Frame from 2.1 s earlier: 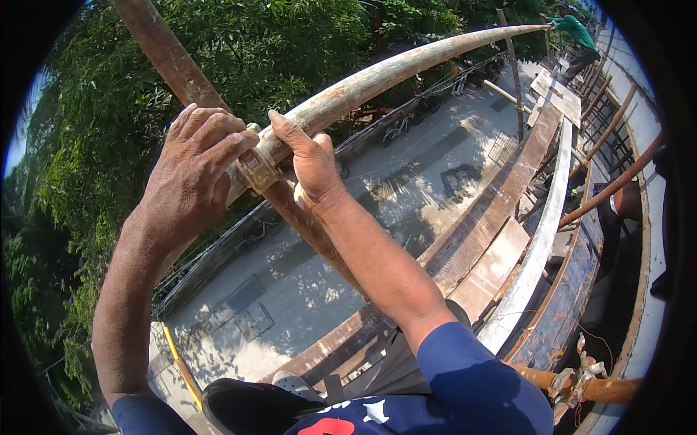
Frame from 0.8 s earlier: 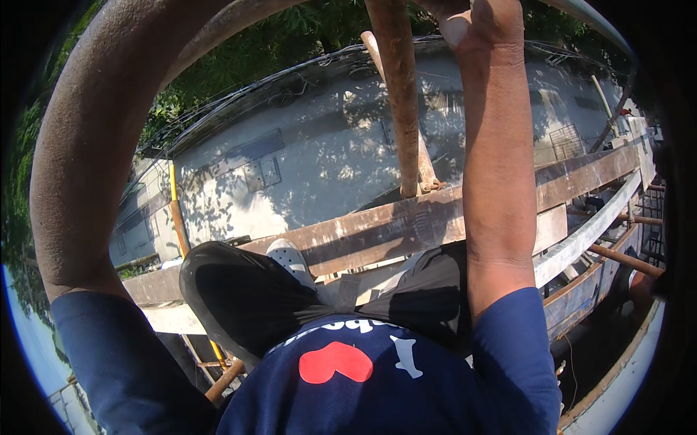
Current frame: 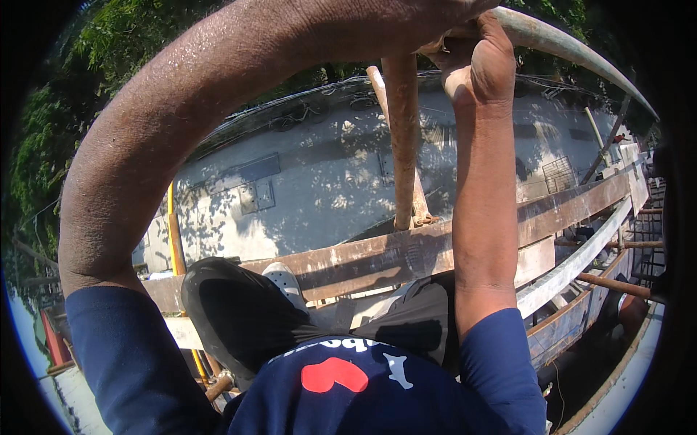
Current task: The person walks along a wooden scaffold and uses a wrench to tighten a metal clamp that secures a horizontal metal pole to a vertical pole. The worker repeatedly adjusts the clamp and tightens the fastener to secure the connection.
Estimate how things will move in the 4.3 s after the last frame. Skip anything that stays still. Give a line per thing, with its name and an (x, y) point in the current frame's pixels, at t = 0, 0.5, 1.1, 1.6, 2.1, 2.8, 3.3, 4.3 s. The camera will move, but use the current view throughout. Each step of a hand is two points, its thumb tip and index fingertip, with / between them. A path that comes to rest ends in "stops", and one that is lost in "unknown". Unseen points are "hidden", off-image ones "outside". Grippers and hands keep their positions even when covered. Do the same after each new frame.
silver ring wrench: hidden hidden hidden hidden hidden (513, 148) (457, 111) (469, 55)
left hand: (439, 18)/outside (378, 65)/(367, 54) outside outside outside (339, 3)/(403, 4) (341, 13)/(382, 13) (364, 0)/(382, 13)
right hand: (483, 4)/outside (476, 10)/(458, 2) (484, 20)/(450, 20) (497, 254)/(497, 262) (438, 321)/(448, 315) (507, 165)/(502, 163) (446, 123)/(454, 138) (471, 21)/(441, 32)

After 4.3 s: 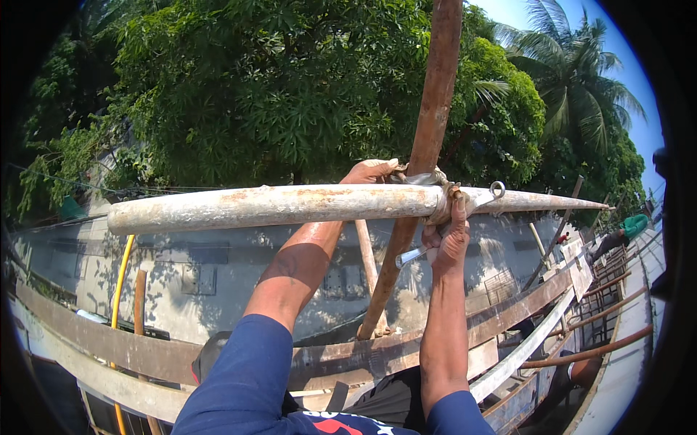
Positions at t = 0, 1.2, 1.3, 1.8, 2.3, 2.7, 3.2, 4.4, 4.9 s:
silver ring wrench: (455, 220) (457, 219) (454, 222) (459, 212) (442, 226) (351, 282) (339, 183) (352, 194) (343, 169)
left hand: (394, 159)/(402, 172) (387, 167)/(391, 181) (390, 198)/(389, 204) (432, 251)/(426, 236) (430, 251)/(422, 238) (345, 288)/(343, 286) (333, 199)/(332, 191) (368, 211)/(369, 211) (336, 177)/(322, 182)
right hand: (464, 198)/(441, 200) (459, 200)/(440, 201) (457, 201)/(439, 201) (455, 195)/(434, 189) (495, 218)/(437, 188) (455, 202)/(432, 203) stops

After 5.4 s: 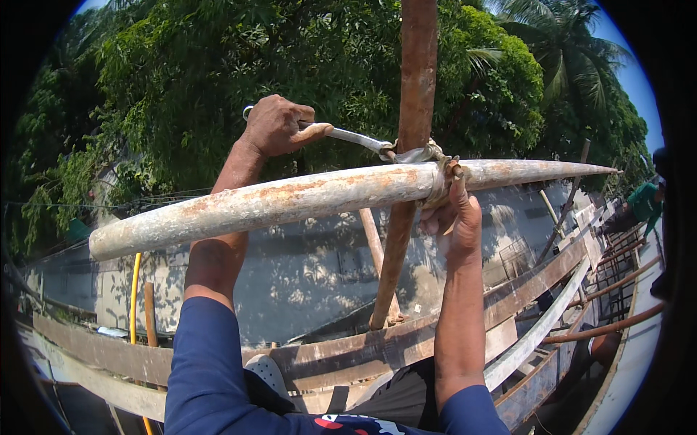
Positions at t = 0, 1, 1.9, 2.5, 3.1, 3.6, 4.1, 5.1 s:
silver ring wrench: (323, 130) (346, 162) (323, 127) (325, 147) (327, 163) (316, 143) (323, 122) (327, 157)
left hand: (327, 132)/(299, 134) (354, 193)/(353, 188) (327, 130)/(297, 127) (385, 201)/(384, 189) (323, 180)/(317, 183) (312, 145)/(295, 147) (328, 118)/(298, 118) (342, 192)/(340, 194)
right hand: (460, 180)/(434, 191) (454, 179)/(428, 187) (466, 181)/(436, 178) (466, 178)/(439, 171) (463, 179)/(436, 174) (462, 180)/(437, 173) (462, 179)/(437, 175) (451, 178)/(430, 171)

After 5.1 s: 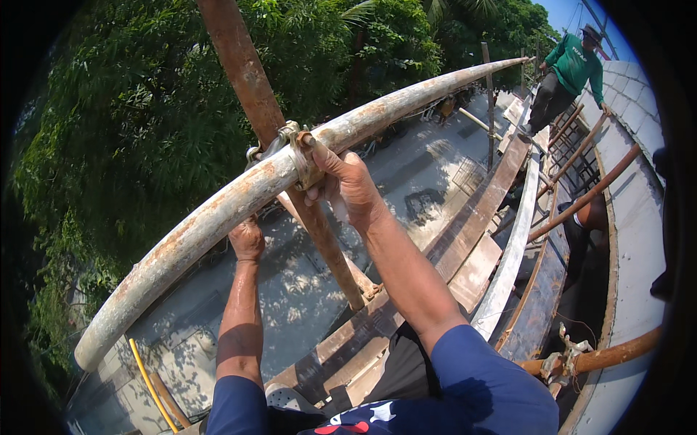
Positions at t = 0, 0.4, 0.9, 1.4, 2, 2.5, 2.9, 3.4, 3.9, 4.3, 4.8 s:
silver ring wrench: (223, 185) (231, 192) (209, 172) (200, 172) (259, 178) (219, 181) (205, 183) (222, 192) (238, 200) (250, 207) (228, 198)
left hand: (255, 208)/(256, 209) (232, 217)/(226, 212) (201, 174)/(187, 187) (200, 169)/(184, 184) (268, 205)/(265, 206) (216, 220)/(213, 215) (195, 196)/(187, 207) (168, 185)/(168, 185) (172, 177)/(174, 178) (253, 202)/(253, 208) (250, 227)/(244, 218)
right hand: (320, 147)/(304, 150) (328, 142)/(309, 148) (332, 143)/(311, 152) (331, 140)/(310, 149) (318, 145)/(301, 152) (314, 146)/(300, 158) (316, 142)/(299, 160) (301, 147)/(292, 156) (298, 147)/(293, 160) (314, 147)/(300, 158) (328, 142)/(308, 152)

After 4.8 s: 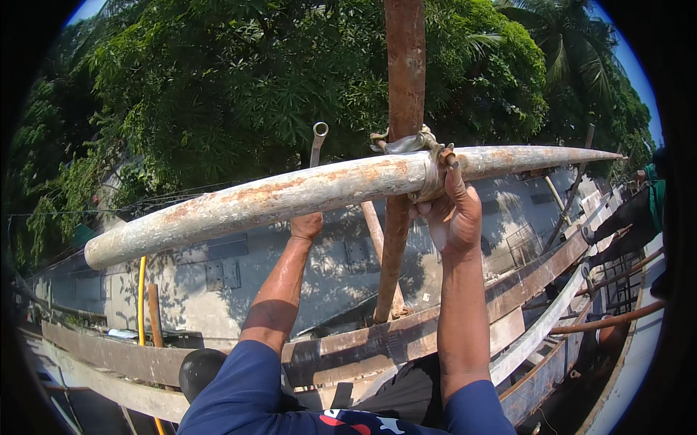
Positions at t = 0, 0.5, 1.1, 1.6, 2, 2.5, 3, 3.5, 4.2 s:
silver ring wrench: (314, 163) (312, 134) (341, 162) (331, 151) (314, 146) (311, 109) (311, 122) (313, 119) (333, 154)
left hand: (323, 200)/(320, 189) (300, 128)/(285, 139) (335, 180)/(323, 177) (329, 186)/(327, 174) (308, 156)/(294, 165) (309, 99)/(285, 106) (307, 113)/(286, 119) (310, 114)/(285, 119) (313, 165)/(308, 173)
right hand: (457, 166)/(431, 165) (458, 167)/(431, 164) (464, 166)/(435, 162) (459, 164)/(432, 163) (458, 165)/(429, 162) (459, 164)/(431, 162) (466, 163)/(436, 157) (470, 165)/(437, 161) (476, 168)/(454, 147)

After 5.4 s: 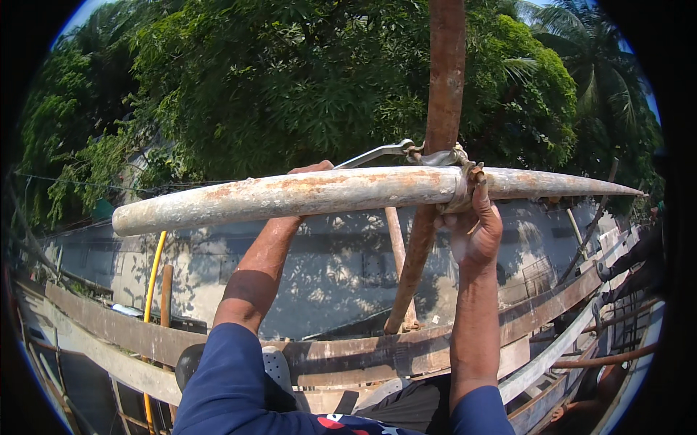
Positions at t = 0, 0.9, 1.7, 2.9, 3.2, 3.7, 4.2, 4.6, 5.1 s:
silver ring wrench: (353, 162) (357, 149) (356, 151) (381, 165) (367, 161) (340, 154) (349, 131) (344, 139) (350, 147)
left hand: (339, 181)/(330, 182) (350, 145)/(326, 160) (346, 146)/(329, 163) (358, 197)/(357, 179) (361, 201)/(357, 192) (337, 158)/(315, 173) (347, 125)/(325, 130) (351, 149)/(318, 145) (343, 163)/(319, 156)

